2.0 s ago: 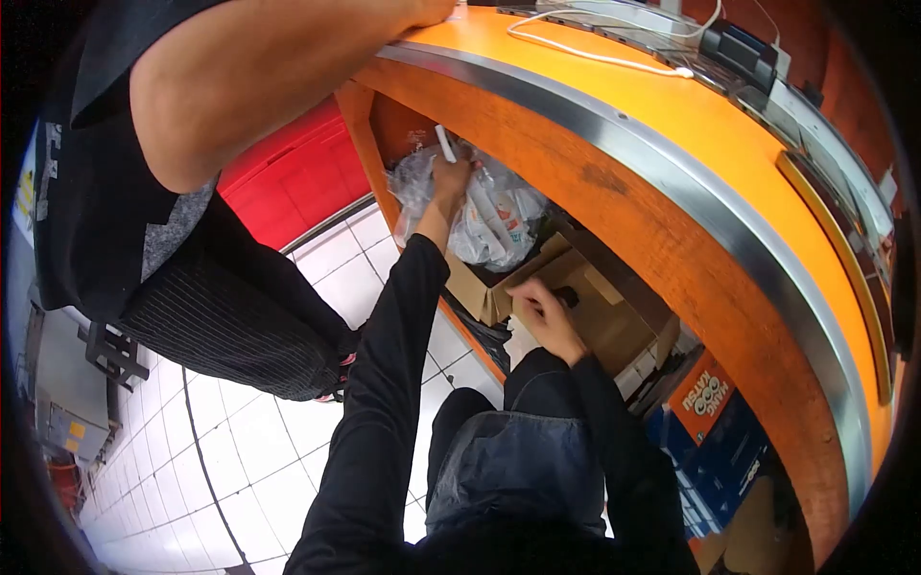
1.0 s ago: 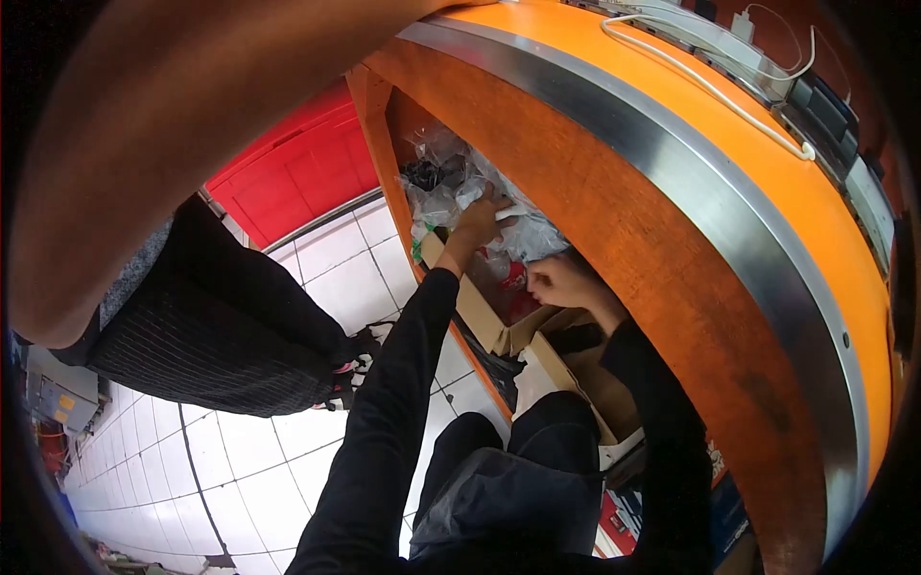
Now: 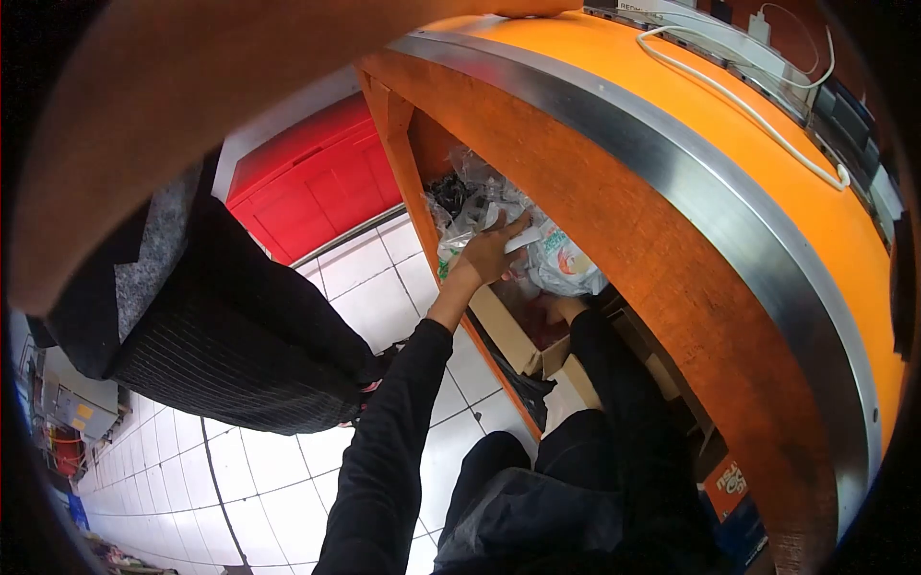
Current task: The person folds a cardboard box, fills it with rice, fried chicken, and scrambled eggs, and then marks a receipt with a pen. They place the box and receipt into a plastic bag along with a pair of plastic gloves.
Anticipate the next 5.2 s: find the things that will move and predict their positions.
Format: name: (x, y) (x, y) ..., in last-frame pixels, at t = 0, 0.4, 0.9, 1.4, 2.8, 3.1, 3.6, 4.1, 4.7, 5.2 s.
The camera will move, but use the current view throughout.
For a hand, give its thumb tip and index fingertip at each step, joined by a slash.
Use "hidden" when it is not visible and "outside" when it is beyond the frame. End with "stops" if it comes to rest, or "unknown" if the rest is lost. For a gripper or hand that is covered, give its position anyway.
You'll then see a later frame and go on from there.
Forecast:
white paper receipt: (521, 240) (528, 248) (495, 277) (291, 473) hidden hidden hidden hidden hidden hidden
red pack of plastic gloves: (538, 308) (547, 325) (568, 371) (373, 524) hidden hidden hidden hidden hidden hidden
left hand: (520, 259)/(527, 216) (529, 272)/(533, 227) (518, 284)/(506, 270) (348, 505)/(337, 484) unknown
right hand: (542, 296)/(526, 276) (535, 318)/(519, 302) (577, 342)/(577, 314) (460, 418)/(440, 385) unknown

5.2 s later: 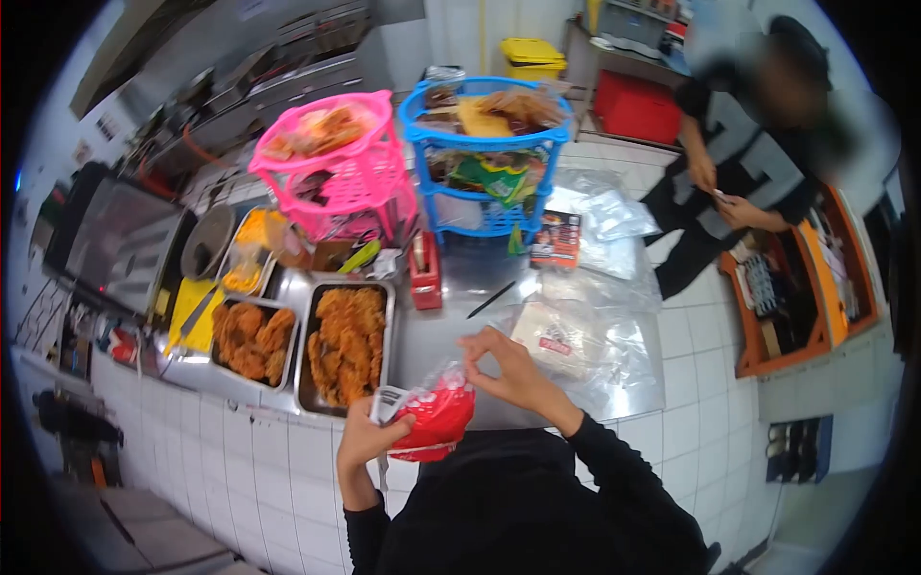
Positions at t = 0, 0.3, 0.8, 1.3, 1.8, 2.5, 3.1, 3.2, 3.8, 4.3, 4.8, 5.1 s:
white paper receipt: (386, 408) (388, 383) (363, 373) (397, 350) (431, 341) (431, 362) (441, 360) (466, 367) (532, 369) (550, 355) (570, 357) (576, 353)
red pack of plastic gloves: (433, 415) (435, 404) (415, 378) (451, 360) (478, 356) (469, 367) (481, 353) (511, 352) (593, 386) (614, 364) (600, 378) (607, 376)
black pen: (491, 299) (491, 299) (491, 299) (620, 284) (601, 312) (531, 306) (484, 298) stops
left hand: (415, 420)/(409, 411) (411, 394)/(406, 388) (390, 381)/(385, 376) (424, 357)/(416, 355) (455, 351)/(446, 351) (455, 370)/(451, 362) (471, 360)/(461, 361) (499, 365)/(485, 366) (560, 369)/(545, 363) (580, 362)/(569, 354) (597, 362)/(588, 345) (602, 363)/(590, 344)
right hand: (469, 371)/(460, 346) (470, 360)/(459, 334) (484, 304)/(470, 281) (614, 283)/(627, 265) (597, 311)/(613, 299) (534, 309)/(536, 296) (510, 337)/(506, 312) (551, 317)/(542, 295) (647, 313)/(648, 296) (667, 323)/(671, 293) (633, 358)/(623, 320) (638, 354)/(632, 312)

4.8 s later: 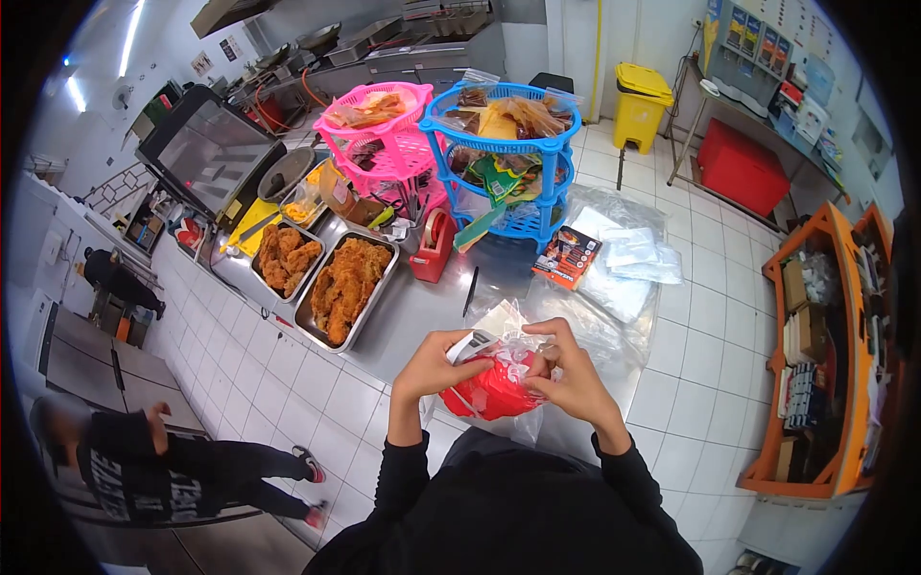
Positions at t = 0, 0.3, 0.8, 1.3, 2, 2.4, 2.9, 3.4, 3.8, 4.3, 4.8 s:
white paper receipt: (465, 348) (478, 349) (486, 353) (491, 348) (490, 344) (485, 345) (535, 274) (450, 324) (478, 372) (424, 275) (435, 307)
red pack of plastic gloves: (495, 385) (506, 388) (509, 397) (518, 384) (517, 379) (508, 382) (587, 285) stops
clear plastic glove: hidden hidden hidden hidden (544, 334) (598, 316) (687, 387) (529, 329) (534, 317) (497, 303) (543, 331)
clear plastic carrier bag: (527, 423) (527, 423) (527, 423) (527, 423) (527, 423) (527, 423) (527, 423) (527, 423) (527, 423) (463, 336) (602, 341)
left hand: (490, 366)/(492, 347) (499, 370)/(501, 350) (506, 382)/(507, 358) (520, 380)/(522, 351) (518, 377)/(520, 348) (518, 372)/(514, 350) (578, 258)/(566, 245) (480, 342)/(478, 318) (491, 383)/(489, 369) (446, 285)/(445, 273) (445, 309)/(452, 293)
right hand: (530, 380)/(528, 335) (539, 379)/(545, 333) (539, 377)/(541, 340) (562, 363)/(566, 323) (557, 346)/(562, 308) (659, 290)/(668, 282) (739, 328)/(769, 309) (594, 312)/(605, 294) (569, 320)/(573, 306) (472, 332)/(463, 315) (543, 332)/(559, 333)

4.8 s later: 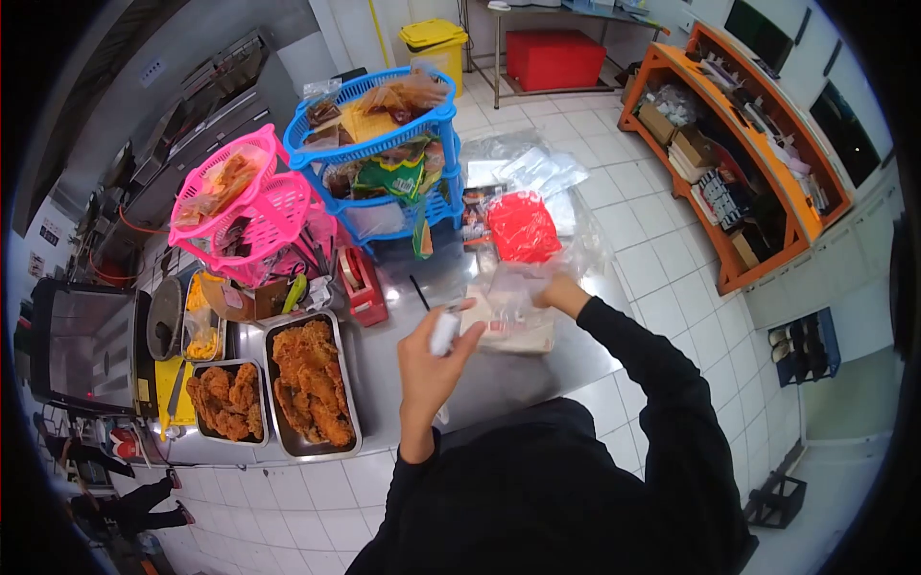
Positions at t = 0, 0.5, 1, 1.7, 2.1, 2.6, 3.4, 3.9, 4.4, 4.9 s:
white paper receipt: (443, 333) (508, 288) (489, 284) (491, 304) stops
clear plastic glove: (521, 287) hidden hidden (482, 293) (505, 293) (507, 302) (509, 292) (547, 298) (530, 295) (542, 304)
left hand: (468, 325)/(458, 306) (451, 241)/(504, 239) (465, 278)/(449, 271) (369, 289)/(393, 277) (451, 279)/(450, 276) (497, 318)/(459, 296) (495, 293)/(502, 272) (555, 321)/(543, 298) (543, 298)/(534, 279) (592, 321)/(597, 318)
right hand: (524, 287)/(533, 279) (534, 289)/(531, 236) (516, 259)/(523, 242) (503, 298)/(496, 275) (486, 297)/(481, 279) (487, 310)/(473, 288) (478, 315)/(469, 288) (619, 329)/(598, 317) (542, 275)/(532, 242) (504, 311)/(508, 266)

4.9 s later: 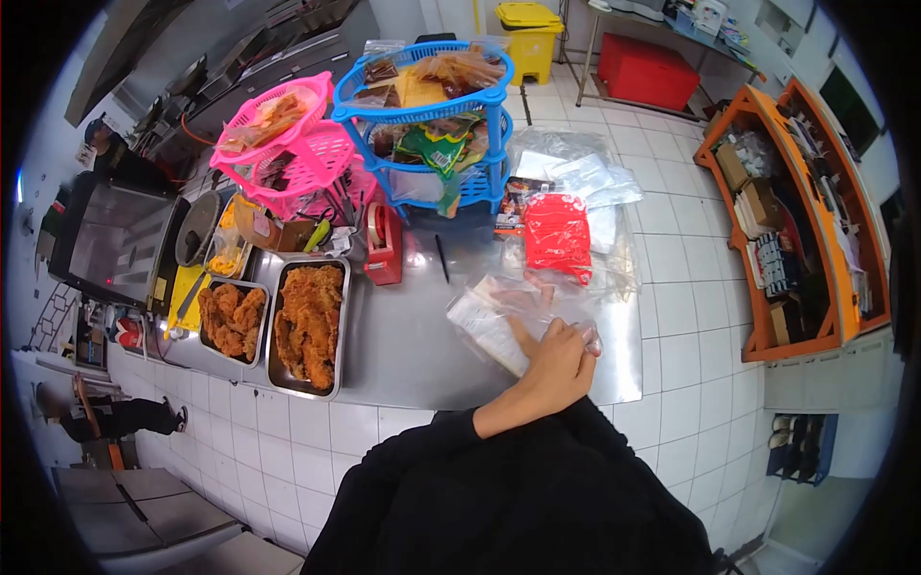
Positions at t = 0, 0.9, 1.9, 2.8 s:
clear plastic glove: (540, 316) (463, 335) (411, 359) (407, 356)
left hand: (584, 352)/(590, 350) (504, 320)/(510, 305) (420, 339)/(418, 338) (414, 328)/(422, 341)
right hand: (500, 312)/(520, 267) (475, 344)/(475, 308) (345, 250)/(341, 229) (332, 245)/(324, 225)

